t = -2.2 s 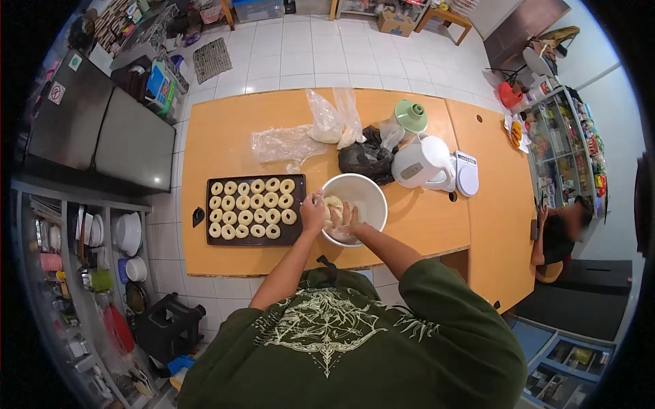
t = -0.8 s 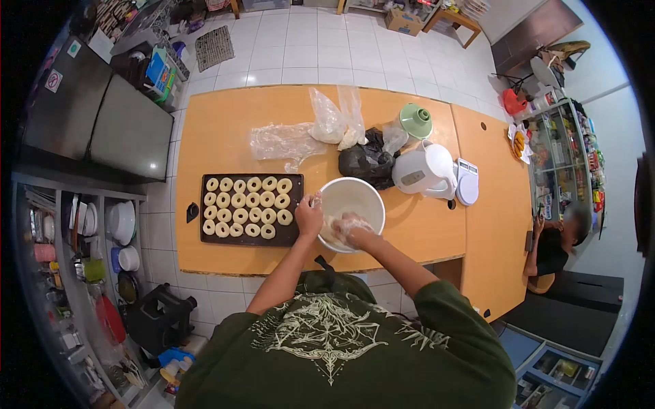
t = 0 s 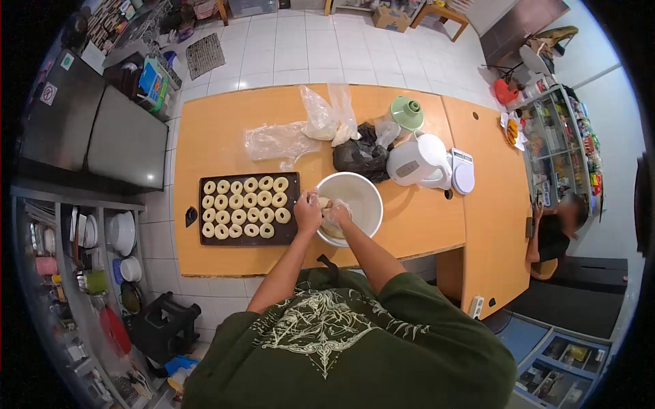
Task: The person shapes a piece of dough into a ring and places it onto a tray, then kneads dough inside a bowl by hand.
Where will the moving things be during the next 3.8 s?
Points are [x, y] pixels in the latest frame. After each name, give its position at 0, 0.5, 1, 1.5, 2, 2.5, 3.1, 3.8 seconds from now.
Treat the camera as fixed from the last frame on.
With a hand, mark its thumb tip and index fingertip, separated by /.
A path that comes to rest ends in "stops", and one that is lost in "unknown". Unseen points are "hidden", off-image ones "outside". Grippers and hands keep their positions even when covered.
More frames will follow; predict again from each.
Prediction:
right hand: [323, 210]/[325, 211] [322, 204]/[327, 194] [328, 229]/[332, 223] [322, 221]/[326, 209] [321, 196]/[323, 196] [327, 191]/[333, 194] [330, 231]/[339, 214] [333, 193]/[340, 200]

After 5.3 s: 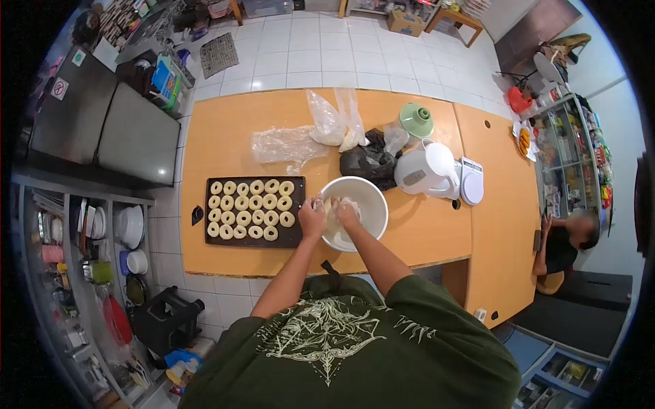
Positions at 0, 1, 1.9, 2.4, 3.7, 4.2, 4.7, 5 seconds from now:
right hand: [331, 202]/[337, 206] [340, 206]/[341, 208] [328, 205]/[333, 205] [330, 208]/[334, 207] [326, 210]/[340, 199] [333, 220]/[340, 200] [333, 210]/[336, 202] [344, 205]/[345, 200]

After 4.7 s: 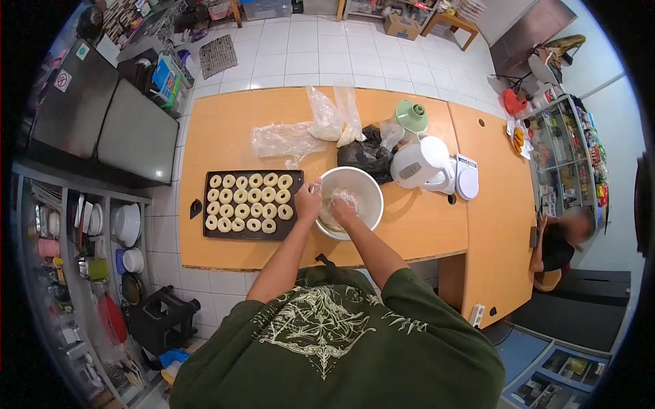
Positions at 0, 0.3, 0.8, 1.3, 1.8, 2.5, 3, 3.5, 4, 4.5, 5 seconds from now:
left hand: [319, 179]/[314, 191] [319, 180]/[314, 191] [319, 180]/[314, 192] [319, 180]/[314, 190] [320, 180]/[315, 191] [320, 180]/[315, 191] [320, 180]/[315, 191] [320, 179]/[314, 192] [320, 180]/[315, 192] [318, 181]/[312, 188] [338, 212]/[340, 194]
right hand: [330, 202]/[334, 194] [342, 197]/[342, 192] [344, 209]/[341, 194] [333, 204]/[334, 196] [335, 206]/[338, 201] [337, 203]/[344, 203] [339, 198]/[337, 197] [347, 202]/[346, 199] [348, 201]/[340, 199] [335, 201]/[336, 199] [341, 197]/[342, 195]

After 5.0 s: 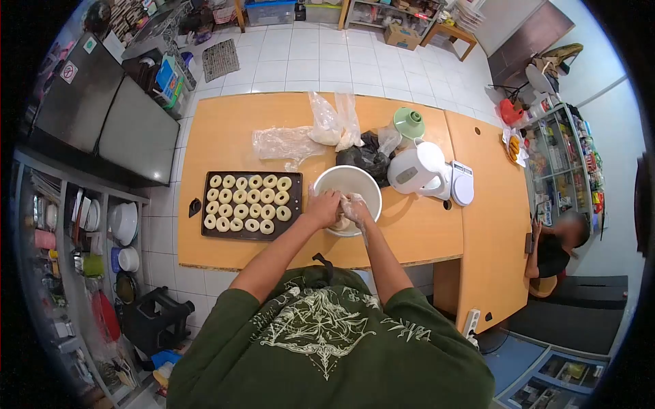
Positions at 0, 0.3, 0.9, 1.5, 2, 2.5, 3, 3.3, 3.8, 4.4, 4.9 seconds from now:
large lump of dough: [338, 217] [338, 218] [336, 218] [333, 211] [331, 205] stops
small piece of dough: hidden hidden [356, 189] [337, 202] [341, 209] [345, 216] hidden hidden hidden [346, 224] hidden
left hand: [336, 214]/[338, 196] [335, 207]/[336, 198] [339, 204]/[334, 200] [318, 182]/[349, 181] [330, 191]/[368, 200] [316, 187]/[363, 199] [320, 187]/[373, 199] [321, 191]/[366, 197] [312, 195]/[358, 201] [315, 197]/[358, 210] [318, 199]/[367, 208]
right hand: [339, 199]/[340, 197] [339, 204]/[342, 197] [351, 188]/[349, 188] [337, 201]/[337, 194] [338, 203]/[351, 179] [330, 216]/[346, 189] [323, 217]/[341, 186] [310, 226]/[331, 188] [321, 224]/[335, 194] [328, 235]/[334, 203] [323, 229]/[335, 195]

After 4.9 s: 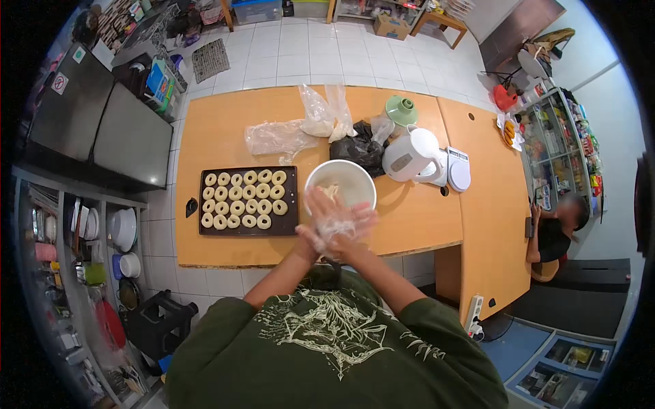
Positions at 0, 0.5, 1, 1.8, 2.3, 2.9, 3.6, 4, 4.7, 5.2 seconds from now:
left hand: [312, 190]/[362, 197] [323, 182]/[369, 190] [330, 193]/[388, 194] [326, 183]/[370, 186] [339, 195]/[381, 200] [333, 190]/[383, 197] [337, 192]/[387, 193] [331, 186]/[379, 191] [333, 186]/[382, 196] [332, 186]/[377, 190]
right hand: [318, 219]/[329, 184] [327, 218]/[336, 181] [321, 232]/[319, 196] [335, 223]/[335, 192] [336, 220]/[336, 196] [336, 205]/[342, 180] [330, 226]/[328, 198] [335, 218]/[336, 193] [339, 222]/[342, 195] [335, 211]/[337, 190]

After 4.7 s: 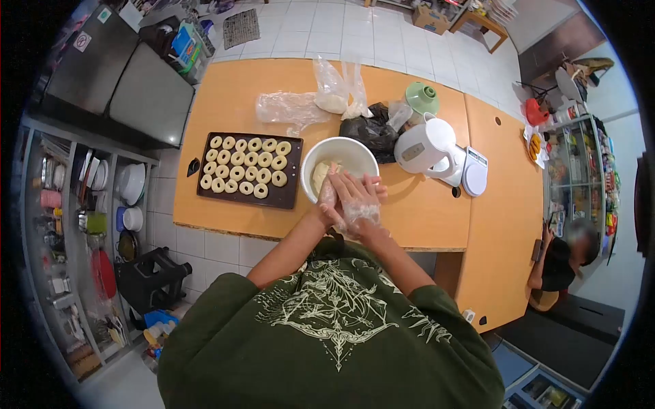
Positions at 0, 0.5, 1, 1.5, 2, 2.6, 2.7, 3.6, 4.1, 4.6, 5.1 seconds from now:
left hand: [329, 162]/[381, 181] [327, 162]/[376, 174] [325, 155]/[375, 169] [316, 159]/[371, 172] [315, 164]/[365, 180] [306, 156]/[367, 163] [311, 164]/[370, 175] [306, 161]/[369, 175] [321, 168]/[375, 183] [322, 159]/[372, 170] [319, 166]/[372, 176]
right hand: [328, 201]/[336, 172] [325, 188]/[333, 167] [335, 188]/[343, 160] [311, 203]/[314, 175] [327, 192]/[334, 170] [321, 199]/[328, 169] [327, 190]/[337, 164] [337, 191]/[339, 179] [332, 192]/[333, 172] [328, 200]/[332, 179] [331, 191]/[338, 169]

